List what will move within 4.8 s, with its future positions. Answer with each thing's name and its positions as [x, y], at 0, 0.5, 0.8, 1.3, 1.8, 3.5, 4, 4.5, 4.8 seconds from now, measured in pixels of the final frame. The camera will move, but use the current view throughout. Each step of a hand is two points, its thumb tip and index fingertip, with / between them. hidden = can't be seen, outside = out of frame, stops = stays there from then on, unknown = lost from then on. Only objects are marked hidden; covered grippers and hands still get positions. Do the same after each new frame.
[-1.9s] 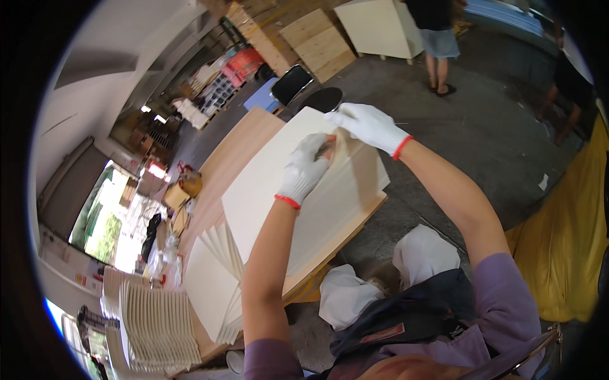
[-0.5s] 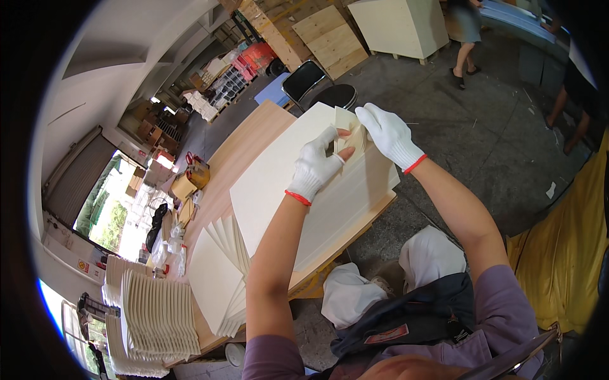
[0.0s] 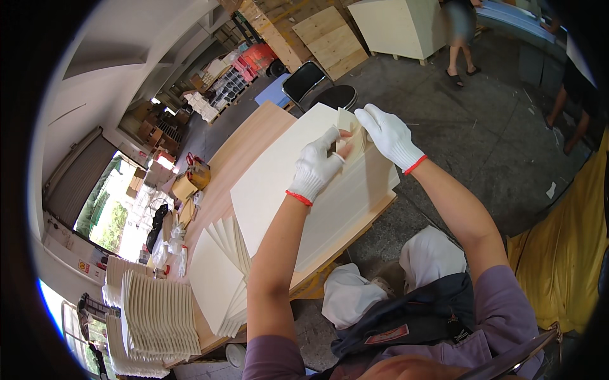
right hand: [358, 112]/[367, 121] [358, 113]/[368, 124] [359, 113]/[368, 123] [368, 131]/[386, 134] [355, 123]/[368, 127] [363, 115]/[375, 126] [364, 115]/[376, 128] [371, 129]/[385, 135] [363, 134]/[374, 129]

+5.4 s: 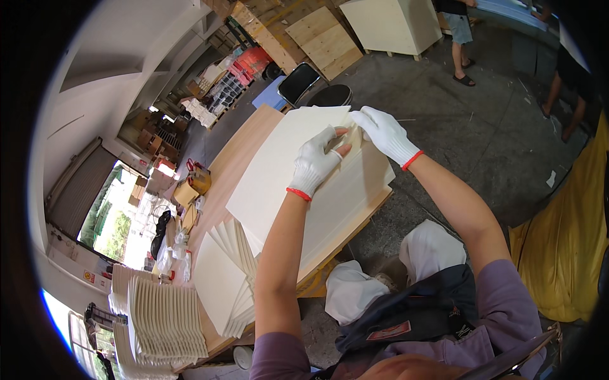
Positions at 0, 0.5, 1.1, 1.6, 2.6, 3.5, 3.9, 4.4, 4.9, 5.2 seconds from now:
left hand: [346, 147]/[343, 131] [349, 150]/[345, 135] [349, 149]/[346, 137] [346, 149]/[344, 136] [344, 141]/[341, 129] [350, 148]/[347, 136] [346, 144]/[344, 131] [348, 147]/[346, 134] [354, 151]/[350, 137] [351, 153]/[354, 136]
right hand: [354, 114]/[361, 124] [354, 115]/[360, 123] [355, 115]/[361, 123] [354, 116]/[361, 122] [353, 131]/[364, 125] [356, 117]/[360, 120] stops

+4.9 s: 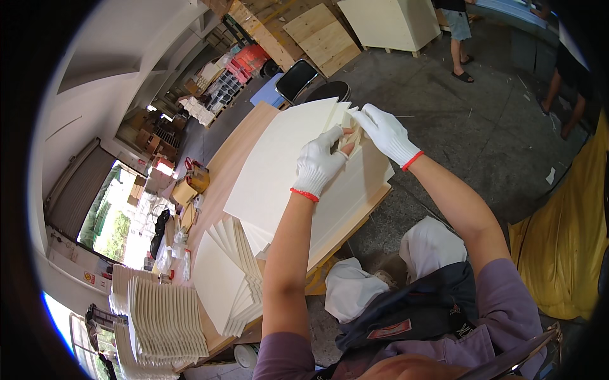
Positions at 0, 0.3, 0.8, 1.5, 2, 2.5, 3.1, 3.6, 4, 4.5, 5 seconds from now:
fanned bunch of cream paper sheets: [280, 165] [280, 165] [277, 172] [322, 190] [217, 256] [212, 283] [217, 277] stops
left hand: [352, 149]/[348, 134] [349, 151]/[351, 133] [341, 178]/[340, 166] [261, 269]/[299, 236] [232, 310]/[227, 298] [223, 305]/[224, 304] [252, 340]/[246, 317] outside outside [317, 293]/[307, 294] [266, 252]/[248, 247]
right hand: [356, 114]/[362, 119] [353, 115]/[360, 119] [329, 131]/[326, 137] [396, 152]/[391, 148] [270, 217]/[268, 215] [234, 273]/[247, 278] [294, 303]/[292, 305] [372, 293]/[364, 293] [374, 294]/[366, 294] [383, 214]/[387, 219] [378, 139]/[385, 130]

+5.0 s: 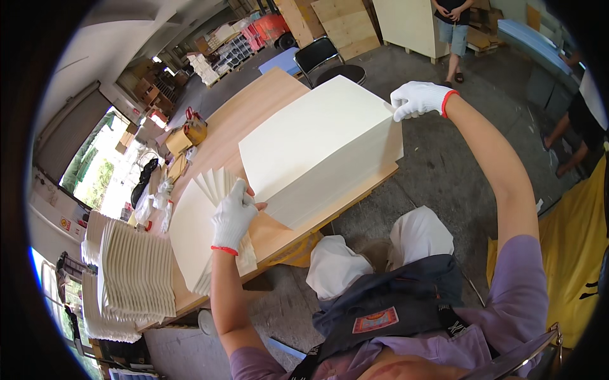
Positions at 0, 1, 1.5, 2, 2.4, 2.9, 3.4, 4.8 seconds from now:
fanned bunch of cream paper sheets: [312, 133] [296, 137] stops
left hand: [265, 207]/[247, 198] [354, 119]/[362, 110] [363, 123]/[361, 105] [367, 125]/[366, 109] [365, 124]/[365, 109] [367, 124]/[366, 112] [364, 118]/[365, 108] [361, 122]/[366, 108]
right hand: [399, 119]/[405, 113] [369, 90]/[378, 102] [383, 91]/[384, 103] stops

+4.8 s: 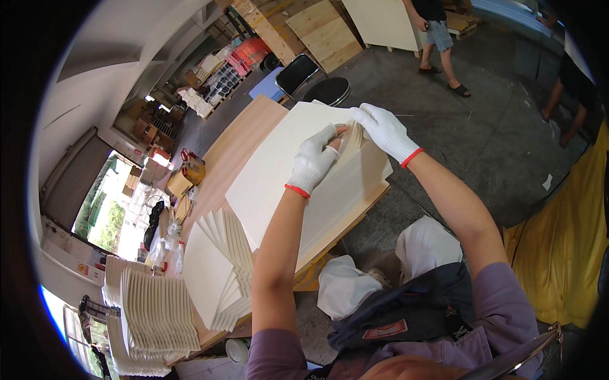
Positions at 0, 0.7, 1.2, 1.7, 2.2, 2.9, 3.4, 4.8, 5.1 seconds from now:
left hand: [340, 147]/[343, 131] [344, 145]/[345, 131] [340, 139]/[343, 126] [347, 150]/[345, 134] [342, 146]/[345, 133] [341, 144]/[342, 119] [352, 144]/[348, 125] [351, 147]/[348, 133] [345, 142]/[346, 128]

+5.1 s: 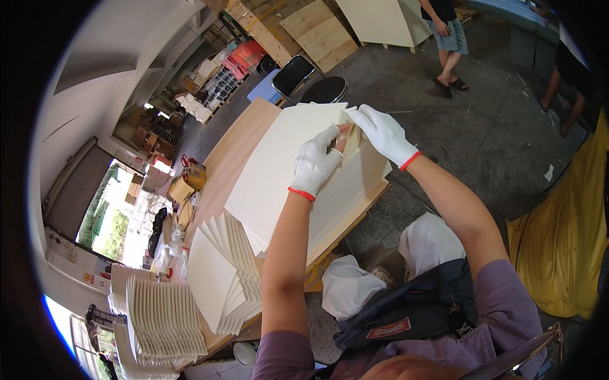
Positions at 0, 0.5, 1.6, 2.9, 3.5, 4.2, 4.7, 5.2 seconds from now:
fanned bunch of cream paper sheets: [279, 169] [280, 168] [281, 166] [283, 165] [283, 166] [273, 176] [291, 169] [294, 234]
left hand: [343, 142]/[344, 127] [349, 147]/[346, 131] [344, 143]/[343, 130] [349, 145]/[349, 133] [349, 147]/[349, 135] [339, 155]/[334, 135] [287, 245]/[304, 231] [292, 288]/[285, 272]
right hand: [354, 113]/[358, 118] [355, 113]/[363, 121] [351, 116]/[360, 123] [356, 115]/[361, 120] [357, 115]/[367, 124] [339, 124]/[336, 126] [331, 156]/[329, 152] [368, 199]/[357, 185]

